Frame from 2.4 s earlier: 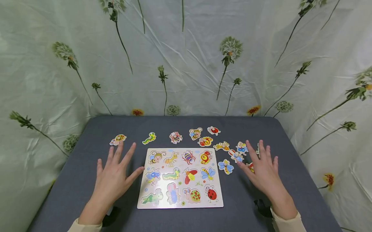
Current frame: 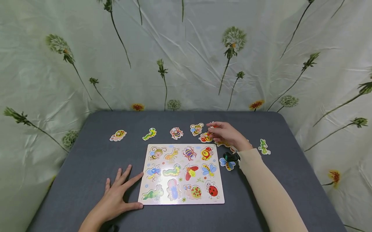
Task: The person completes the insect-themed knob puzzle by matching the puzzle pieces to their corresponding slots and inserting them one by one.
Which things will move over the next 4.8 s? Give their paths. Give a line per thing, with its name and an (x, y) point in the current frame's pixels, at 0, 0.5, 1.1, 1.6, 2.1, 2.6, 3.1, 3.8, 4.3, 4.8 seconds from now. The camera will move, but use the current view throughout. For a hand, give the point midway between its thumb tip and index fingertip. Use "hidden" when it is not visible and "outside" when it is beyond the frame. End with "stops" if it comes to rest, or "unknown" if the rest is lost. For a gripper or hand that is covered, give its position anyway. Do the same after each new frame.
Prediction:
yellow bee puzzle piece: (196, 129) (196, 129) (195, 130) (195, 130) (195, 129) (194, 132) (194, 132) (194, 134) (192, 135) (186, 136)
right hand: (206, 128) (199, 127) (195, 129) (195, 129) (194, 130) (194, 132) (193, 132) (194, 134) (192, 135) (186, 137)

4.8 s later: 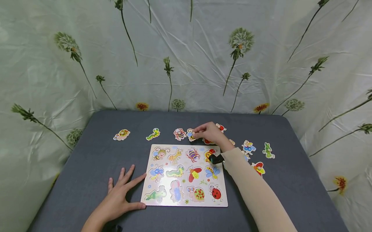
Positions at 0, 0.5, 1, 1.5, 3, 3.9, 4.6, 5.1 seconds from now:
yellow bee puzzle piece: (192, 134) (185, 138) (176, 142) (165, 148) (158, 153) stops
right hand: (191, 134) (185, 138) (175, 143) (166, 148) (155, 155) (156, 155) (159, 152) (167, 148)

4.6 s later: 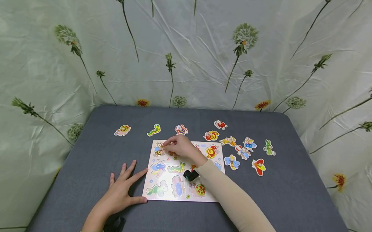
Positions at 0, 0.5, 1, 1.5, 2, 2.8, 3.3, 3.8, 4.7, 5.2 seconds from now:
right hand: (160, 149) (169, 145) (175, 144) (182, 141) (196, 138) (223, 138) (227, 141) (228, 142) (228, 139) (229, 138)

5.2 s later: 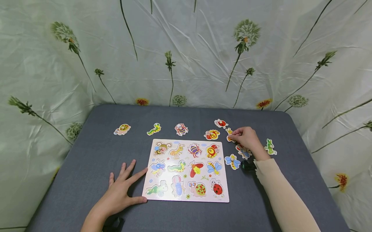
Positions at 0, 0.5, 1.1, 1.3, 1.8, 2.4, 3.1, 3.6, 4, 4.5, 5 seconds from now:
orange striped insect puzzle piece: (230, 135) (230, 136) (230, 136) (230, 136) (229, 136) (228, 136) (219, 135) (210, 136) (204, 138) (195, 141) (185, 146)
right hand: (229, 137) (230, 137) (228, 136) (228, 135) (228, 135) (228, 134) (220, 134) (209, 136) (202, 137) (194, 141) (183, 144)

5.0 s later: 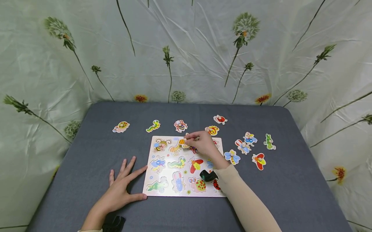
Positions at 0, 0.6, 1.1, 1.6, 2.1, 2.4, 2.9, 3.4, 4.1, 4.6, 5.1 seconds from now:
orange striped insect puzzle piece: (184, 142) (176, 148) stops
right hand: (183, 141) (175, 147) (172, 149) (173, 149) (173, 150) (174, 148) (184, 133) (186, 128) (179, 125) stops

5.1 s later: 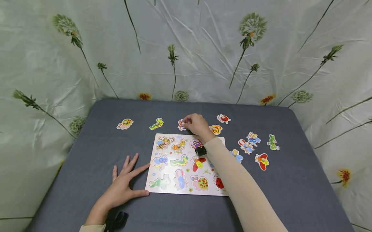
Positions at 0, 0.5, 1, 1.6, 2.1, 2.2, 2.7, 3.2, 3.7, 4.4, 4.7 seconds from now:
red and purple spider puzzle piece: (183, 124) (185, 125) (184, 125) (186, 124) (186, 125) (186, 125) (186, 125) (186, 124) (189, 125) (194, 131) (196, 136)
right hand: (180, 124) (184, 126) (184, 126) (184, 125) (185, 125) (184, 125) (185, 124) (184, 124) (189, 125) (193, 132) (196, 136)

